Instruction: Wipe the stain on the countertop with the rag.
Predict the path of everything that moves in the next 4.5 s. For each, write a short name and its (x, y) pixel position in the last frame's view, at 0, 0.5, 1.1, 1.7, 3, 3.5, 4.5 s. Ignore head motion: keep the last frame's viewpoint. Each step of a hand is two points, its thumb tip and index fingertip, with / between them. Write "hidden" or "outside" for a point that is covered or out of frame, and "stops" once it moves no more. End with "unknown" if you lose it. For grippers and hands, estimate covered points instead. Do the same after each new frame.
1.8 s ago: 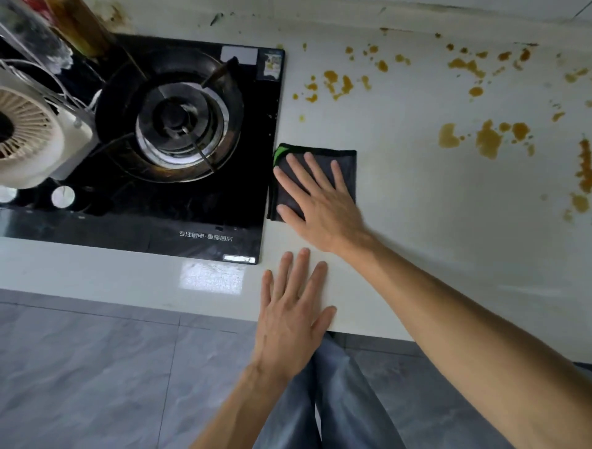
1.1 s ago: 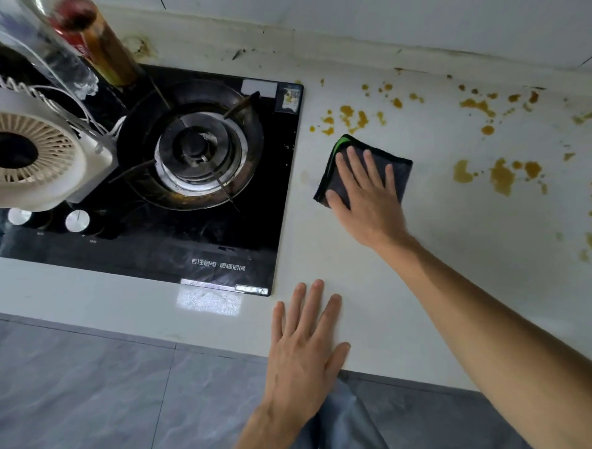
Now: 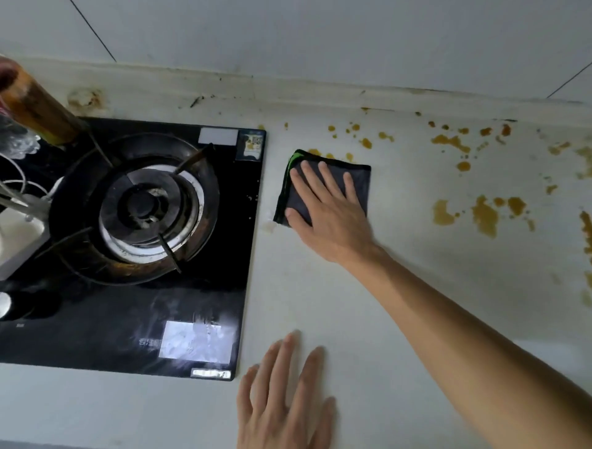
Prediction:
dark gray rag with black trim: (324, 193) (314, 163) (293, 126) (309, 129) (414, 165) (419, 146) (450, 215)
left hand: (330, 401)/(317, 351) (327, 285)/(314, 251) (333, 292)/(316, 251) (331, 290)/(315, 249) (325, 286)/(314, 249) (323, 289)/(312, 248) (387, 261)/(374, 230)
right hand: (293, 209)/(299, 170) (288, 178)/(287, 142) (288, 138)/(256, 120) (285, 144)/(276, 113) (384, 177)/(388, 143) (394, 156)/(397, 123) (415, 227)/(423, 188)

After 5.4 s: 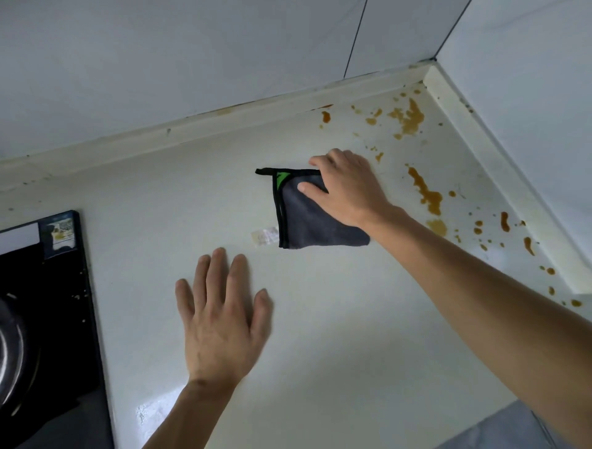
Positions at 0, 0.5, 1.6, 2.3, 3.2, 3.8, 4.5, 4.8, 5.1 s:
dark gray rag with black trim: (321, 208) (323, 136) (335, 140) (344, 137) (413, 111) (415, 112) (413, 130) (434, 195) (409, 194)
left hand: (256, 295)/(235, 265) (257, 293)/(235, 263) (279, 221)/(266, 203) (281, 220)/(263, 195) (281, 222)/(263, 192) (283, 222)/(263, 192) (283, 224)/(266, 194) stops
right hand: (304, 181)/(316, 161) (319, 139)/(323, 122) (306, 130)/(324, 111) (311, 140)/(319, 114) (392, 109)/(399, 86) (389, 112)/(402, 89) (382, 130)/(396, 105) (402, 203)/(410, 166) (377, 198)/(391, 165)

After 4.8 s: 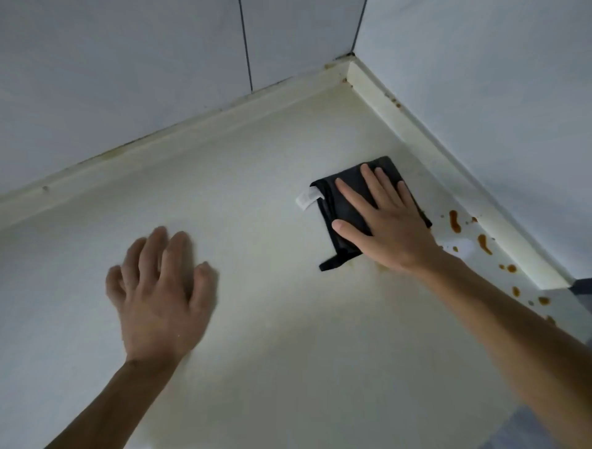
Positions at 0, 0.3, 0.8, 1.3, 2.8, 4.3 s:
dark gray rag with black trim: (372, 207) (344, 211) (370, 232) (399, 184) (478, 283) (499, 326)
left hand: (200, 270)/(180, 243) (200, 270)/(182, 244) (208, 270)/(192, 244) (329, 287)/(307, 251) (333, 287)/(312, 250) (334, 288)/(314, 251)
right hand: (338, 222)/(342, 178) (308, 222)/(320, 180) (336, 244)/(347, 199) (369, 183)/(382, 151) (440, 282)/(458, 241) (459, 325)/(475, 279)

